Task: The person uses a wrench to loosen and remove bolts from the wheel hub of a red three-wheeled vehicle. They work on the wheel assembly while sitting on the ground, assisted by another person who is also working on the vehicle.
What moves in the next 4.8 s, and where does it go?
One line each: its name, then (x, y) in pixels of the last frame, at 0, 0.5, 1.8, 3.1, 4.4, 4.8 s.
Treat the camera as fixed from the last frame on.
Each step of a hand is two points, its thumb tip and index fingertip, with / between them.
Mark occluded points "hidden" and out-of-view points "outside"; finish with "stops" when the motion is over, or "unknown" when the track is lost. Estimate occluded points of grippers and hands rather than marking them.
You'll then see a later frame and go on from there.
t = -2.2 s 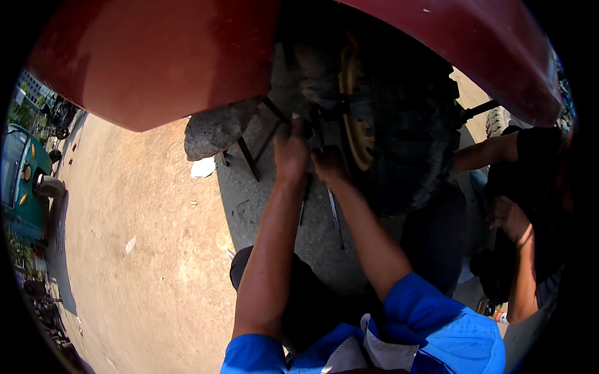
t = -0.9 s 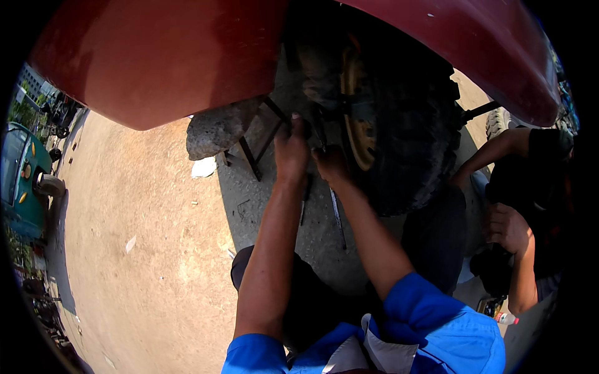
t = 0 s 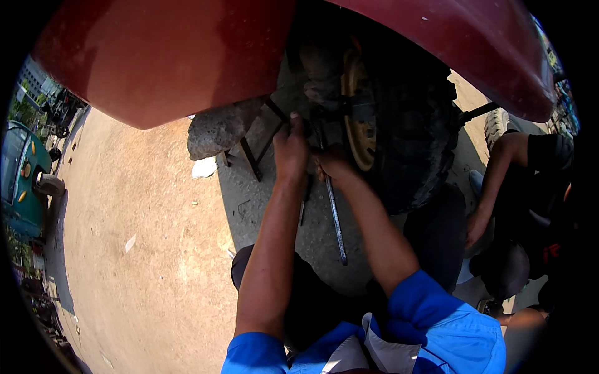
large steel adjustable wrench: (328, 183) (329, 168) (327, 162) (328, 179) (327, 182) (326, 174)
right hand: (307, 148)/(312, 159) (315, 141)/(319, 147) (314, 141)/(318, 147) (310, 152)/(315, 161) (309, 158)/(314, 165) (312, 148)/(319, 152)

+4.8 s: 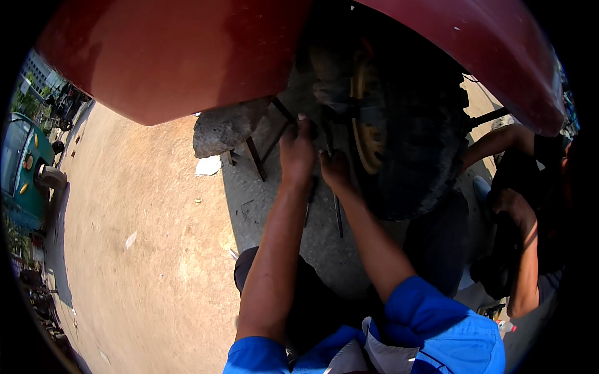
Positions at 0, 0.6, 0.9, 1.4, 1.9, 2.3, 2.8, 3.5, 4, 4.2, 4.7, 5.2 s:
right hand: (320, 149)/(327, 154) (320, 162)/(326, 167) (316, 158)/(323, 165) (323, 144)/(328, 148) (319, 158)/(327, 164) (319, 155)/(324, 161) (322, 151)/(329, 159) (323, 157)/(326, 164) (320, 154)/(323, 164) (323, 154)/(330, 159) (318, 148)/(322, 154) (322, 163)/(327, 173)

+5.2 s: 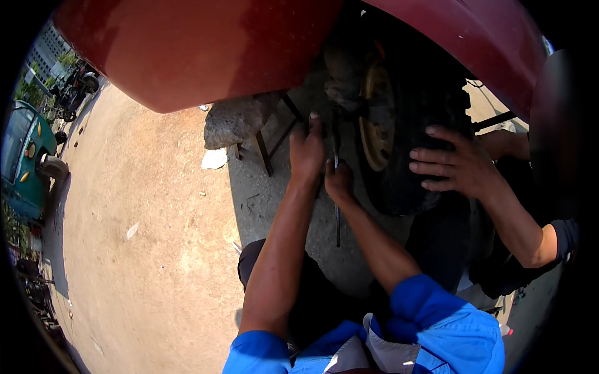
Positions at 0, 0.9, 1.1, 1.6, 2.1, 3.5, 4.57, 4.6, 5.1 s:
large steel adjustable wrench: (337, 176) (340, 174) (339, 173) (345, 176) (346, 176) (345, 180) (340, 159) stops
wheel with black knobby tire and yellowish rim: (413, 125) (413, 125) (413, 125) (413, 125) (413, 125) (413, 125) (415, 122) (414, 121) (407, 114)
left hand: (315, 116)/(321, 126) (330, 118)/(331, 126) (331, 120)/(332, 127) (329, 116)/(330, 126) (331, 115)/(331, 125) (323, 116)/(327, 126) (441, 147)/(400, 113) (442, 146)/(400, 113) (437, 131)/(399, 114)
right hand: (327, 160)/(331, 170) (330, 158)/(332, 160) (329, 157)/(334, 157) (324, 142)/(333, 140) (326, 141)/(335, 131) (324, 133)/(337, 127) (338, 188)/(345, 190) (337, 187)/(344, 191) (335, 173)/(339, 178)

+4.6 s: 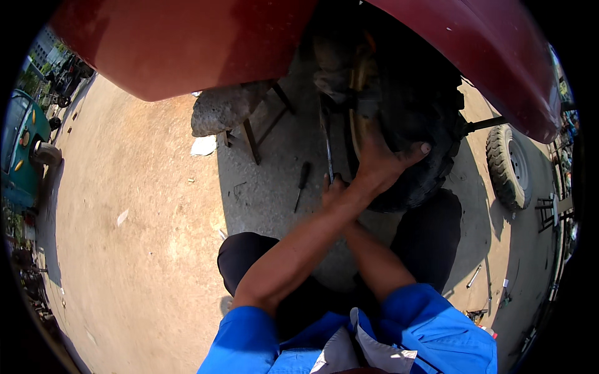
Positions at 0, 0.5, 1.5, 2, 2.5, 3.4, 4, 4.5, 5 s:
large steel adjustable wrench: (328, 150) (330, 146) (362, 170) (385, 165) (389, 166) (365, 174) (351, 168) (357, 166) (375, 173)
wheel with black knobby tire and yellowish rim: (404, 118) (400, 111) (411, 106) (404, 105) (402, 105) (405, 111) (408, 109) (405, 102) (401, 105)
left hand: (432, 146)/(392, 108) (429, 129)/(390, 109) (463, 180)/(420, 130) (473, 160)/(428, 112) (473, 164)/(421, 118) (471, 159)/(420, 109) (469, 156)/(421, 109) (469, 162)/(420, 112) (465, 174)/(425, 127)
right hand: (325, 179)/(332, 183) (324, 164)/(328, 170) (352, 179)/(358, 196) (378, 177)/(386, 166) (384, 178)/(391, 174) (356, 224)/(359, 210) (344, 213)/(349, 198) (347, 178)/(352, 188) (359, 176)/(367, 186)

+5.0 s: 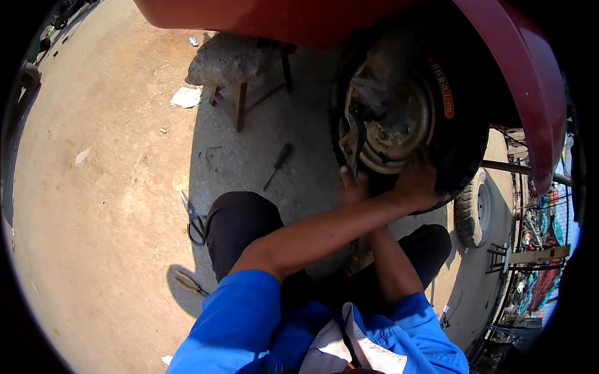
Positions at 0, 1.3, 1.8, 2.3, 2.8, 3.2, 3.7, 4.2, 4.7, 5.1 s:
large steel adjustable wrench: (356, 172) (387, 177) (385, 179) (376, 182) (365, 180) (376, 182) (378, 185) (368, 177) (368, 174) (380, 178)
left hand: (445, 197)/(421, 144) (384, 128)/(359, 116) (380, 134)/(377, 133) (374, 142)/(374, 141) (367, 148)/(366, 145) (377, 149)/(377, 153) (381, 153)/(379, 156) (378, 139)/(376, 139) (339, 108)/(356, 113) (348, 111)/(361, 122)
right hand: (340, 170)/(344, 181) (382, 194)/(387, 199) (385, 214)/(391, 229) (374, 217)/(378, 231) (362, 214)/(363, 227) (370, 222)/(372, 235) (373, 228)/(372, 240) (362, 212)/(366, 224) (351, 124)/(365, 115) (357, 130)/(369, 130)

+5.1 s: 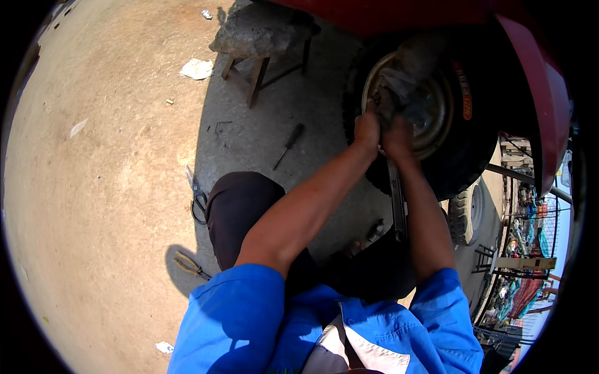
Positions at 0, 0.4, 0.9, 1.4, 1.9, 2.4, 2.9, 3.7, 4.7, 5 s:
large steel adjustable wrench: (393, 168) (392, 167) (387, 163) (380, 167) (365, 164) (353, 157) (352, 149) (388, 168) (420, 160) (421, 158)
left hand: (369, 100)/(379, 112) (371, 99)/(381, 110) (374, 96)/(382, 103) (361, 105)/(367, 109) (359, 105)/(363, 111) (351, 105)/(352, 110) (351, 101)/(357, 107) (376, 118)/(389, 131) (379, 105)/(387, 117) (381, 106)/(387, 118)
right hand: (376, 119)/(386, 121) (375, 117)/(386, 119) (376, 196)/(382, 210) (372, 211)/(374, 227) (349, 203)/(352, 215) (339, 190)/(341, 201) (334, 185)/(334, 194) (380, 197)/(380, 216) (426, 183)/(430, 197) (429, 182)/(432, 197)

